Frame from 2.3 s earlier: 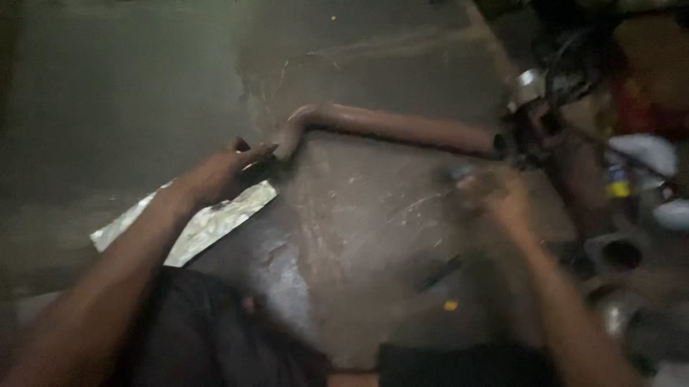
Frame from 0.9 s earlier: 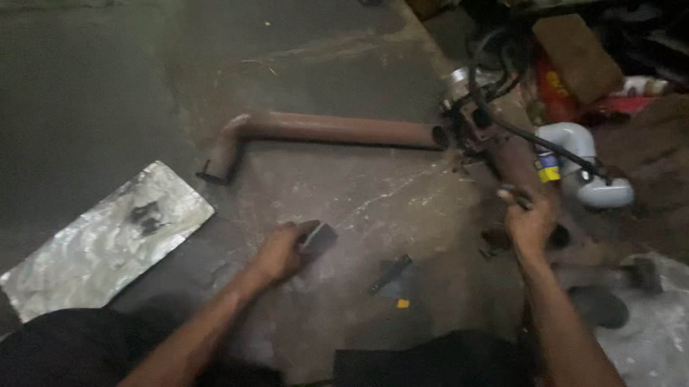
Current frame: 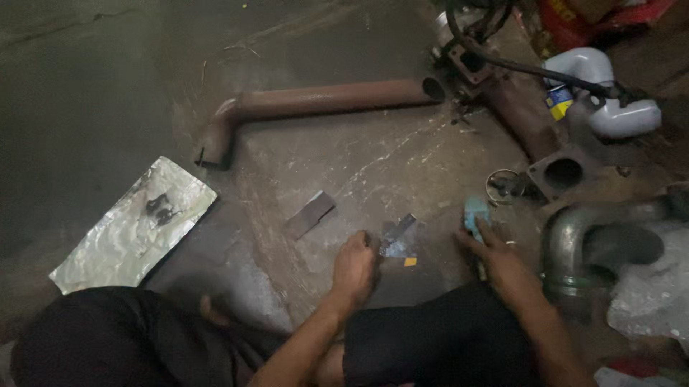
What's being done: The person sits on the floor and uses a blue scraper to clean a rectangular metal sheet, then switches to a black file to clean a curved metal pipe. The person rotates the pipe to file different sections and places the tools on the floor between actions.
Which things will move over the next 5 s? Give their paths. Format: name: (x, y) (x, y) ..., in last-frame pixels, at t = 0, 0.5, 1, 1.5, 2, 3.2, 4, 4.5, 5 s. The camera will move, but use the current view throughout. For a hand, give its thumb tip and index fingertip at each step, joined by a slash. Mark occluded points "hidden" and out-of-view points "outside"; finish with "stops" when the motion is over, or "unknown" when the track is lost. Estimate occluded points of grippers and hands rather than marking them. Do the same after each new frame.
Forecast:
curved rusty metal pipe: (314, 101) (314, 101) (334, 105) (314, 124) (328, 269) (346, 285) (348, 280) (353, 276) (349, 273)
blue scraper: (476, 223) (477, 240) stops
flat black file blade: (394, 234) (408, 241) (422, 223) (426, 214) (399, 257) (353, 267) (336, 293) (323, 298) (324, 293)
left hand: (375, 262)/(378, 246) (387, 271)/(384, 248) (231, 134)/(210, 109) (232, 168)/(210, 157) outside/(228, 354) outside/(255, 367) outside/(261, 361) outside/(262, 358) outside/(257, 355)
right hand: (478, 254)/(460, 234) (398, 253)/(391, 251) (412, 220)/(394, 226) (403, 222)/(395, 225) (384, 264)/(383, 268) (339, 291)/(345, 299) (326, 307)/(337, 312) (317, 307)/(332, 315) (318, 306)/(331, 311)

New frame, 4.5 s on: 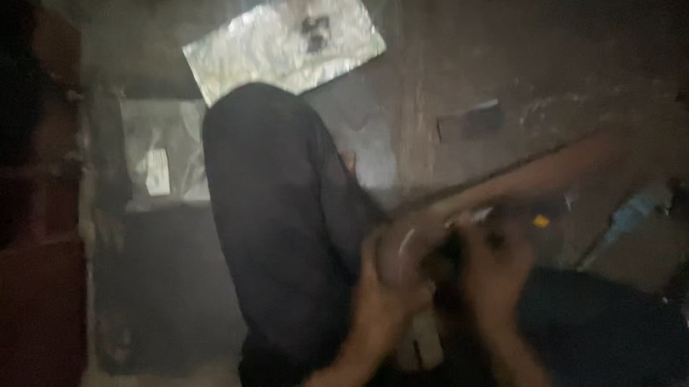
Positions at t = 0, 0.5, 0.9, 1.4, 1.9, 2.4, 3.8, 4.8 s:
curved rusty metal pipe: (490, 193) (490, 190) (490, 193) (519, 161) (530, 157) (546, 152) (576, 156) (571, 159)
flat black file blade: (508, 210) (510, 205) (513, 207) (481, 278) (472, 256) (481, 258) (469, 211) (466, 172)
left hand: (427, 290)/(383, 231) (430, 292)/(383, 226) (428, 268)/(390, 217) (428, 185)/(405, 176) (434, 186)/(403, 191) (436, 166)/(416, 184) (434, 170)/(416, 181) (426, 180)/(415, 196)
right hand: (473, 212)/(477, 226) (473, 211)/(476, 222) (473, 227)/(475, 238) (465, 254)/(454, 243) (462, 245)/(457, 246) (471, 246)/(464, 236) (453, 224)/(451, 217) (453, 191)/(452, 194)

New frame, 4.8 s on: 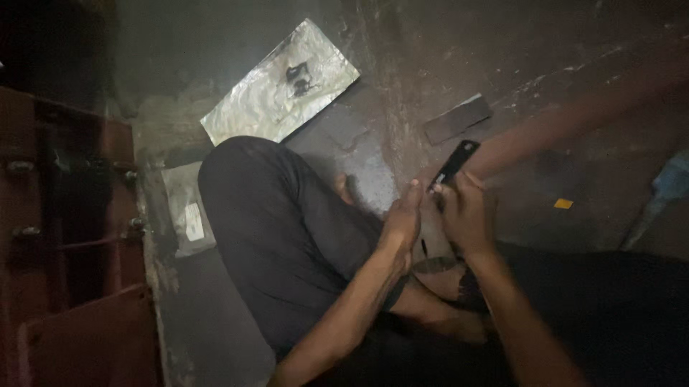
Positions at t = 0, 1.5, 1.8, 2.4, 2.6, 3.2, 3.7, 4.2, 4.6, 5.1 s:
curved rusty metal pipe: (533, 134) (529, 127) (535, 126) (548, 117) (550, 117) (545, 111) (549, 112) stops
flat black file blade: (453, 166) (475, 173) (469, 166) (470, 141) (471, 149) (466, 162) (466, 169) (468, 172) (466, 167) (471, 166)
left hand: (413, 182)/(415, 198) (411, 176)/(409, 203) (411, 174)/(408, 200) (408, 147)/(390, 136) (397, 140)/(393, 144) (391, 115)/(396, 127) (403, 118)/(404, 135) (411, 121)/(406, 133) (405, 142)/(398, 142) (405, 146)/(404, 145)
right hand: (443, 186)/(445, 189) (445, 186)/(450, 190) (444, 180)/(457, 190) (441, 166)/(449, 176) (439, 166)/(446, 176) (431, 162)/(439, 167) (435, 161)/(442, 168) (438, 162)/(445, 168) stops

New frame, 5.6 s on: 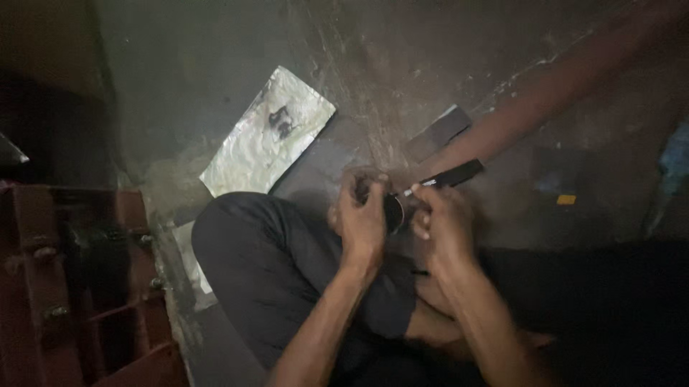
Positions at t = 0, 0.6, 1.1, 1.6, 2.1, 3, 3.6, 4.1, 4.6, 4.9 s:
flat black file blade: (445, 178) (441, 177) (443, 180) (443, 171) (451, 178) (455, 200) (451, 196) (457, 192) (446, 187) (491, 210)
left hand: (378, 176)/(374, 173) (376, 183)/(377, 180) (378, 183)/(378, 179) (378, 181)/(374, 176) (374, 176)/(369, 171) (359, 157)/(356, 151) (364, 168)/(369, 167) (366, 164)/(368, 162) (366, 161)/(370, 160) (356, 148)/(362, 148)
right hand: (415, 184)/(424, 186) (415, 188)/(422, 191) (416, 187)/(422, 190) (416, 182)/(420, 186) (415, 191)/(418, 200) (410, 192)/(405, 203) (408, 201)/(411, 207) (408, 191)/(410, 197) (402, 190)/(401, 199) (462, 208)/(450, 222)

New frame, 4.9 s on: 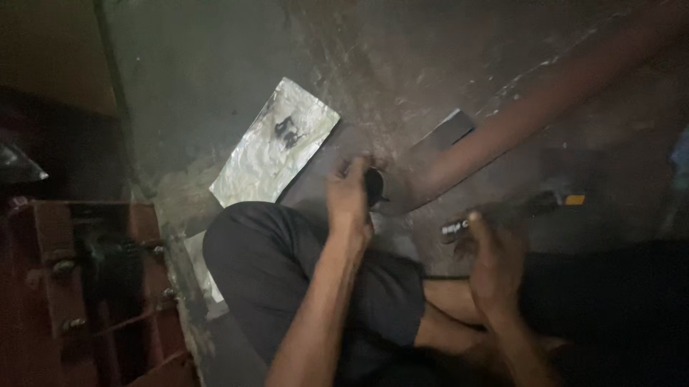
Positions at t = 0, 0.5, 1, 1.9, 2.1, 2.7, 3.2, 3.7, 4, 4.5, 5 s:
curved rusty metal pipe: (511, 129) (520, 126) (509, 116) (497, 160) (494, 152) (497, 144) (495, 149) (502, 153) (503, 153) (503, 153) (507, 157)
flat black file blade: (501, 216) (428, 215) (425, 206) (467, 271) (433, 227) (425, 203) (417, 197) (414, 208) (402, 208) (394, 195) (400, 200)
left hand: (364, 155)/(370, 155) (333, 138)/(349, 134) (332, 122)/(341, 118) (348, 155)/(369, 152) (356, 155)/(372, 154) (362, 163)/(373, 170) (362, 164)/(373, 165) (355, 164)/(373, 162) stops
right hand: (472, 214)/(459, 228) (430, 235)/(430, 209) (432, 224)/(436, 184) (479, 256)/(475, 258) (429, 225)/(433, 209) (410, 210)/(410, 199) (413, 206)/(411, 195) (396, 210)/(397, 194) (388, 212)/(383, 192) (388, 201)/(387, 188) (386, 205)/(386, 191)

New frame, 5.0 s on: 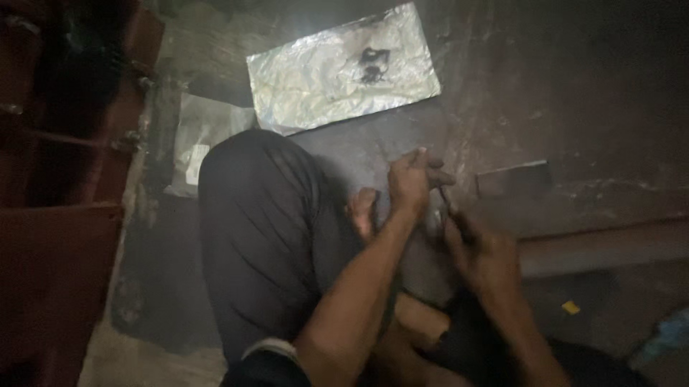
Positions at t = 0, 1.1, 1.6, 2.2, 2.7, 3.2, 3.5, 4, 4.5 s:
flat black file blade: (459, 223) (471, 218) (469, 204) (473, 207) (475, 217) (477, 203) (474, 215) (478, 236) (476, 225)
right hand: (442, 218)/(448, 202) (456, 214)/(459, 205) (456, 208)/(462, 203) (454, 208)/(460, 202) (457, 208)/(458, 202) (458, 206)/(459, 197) (459, 220)/(465, 208) (455, 227)/(461, 212) (462, 226)/(468, 215)

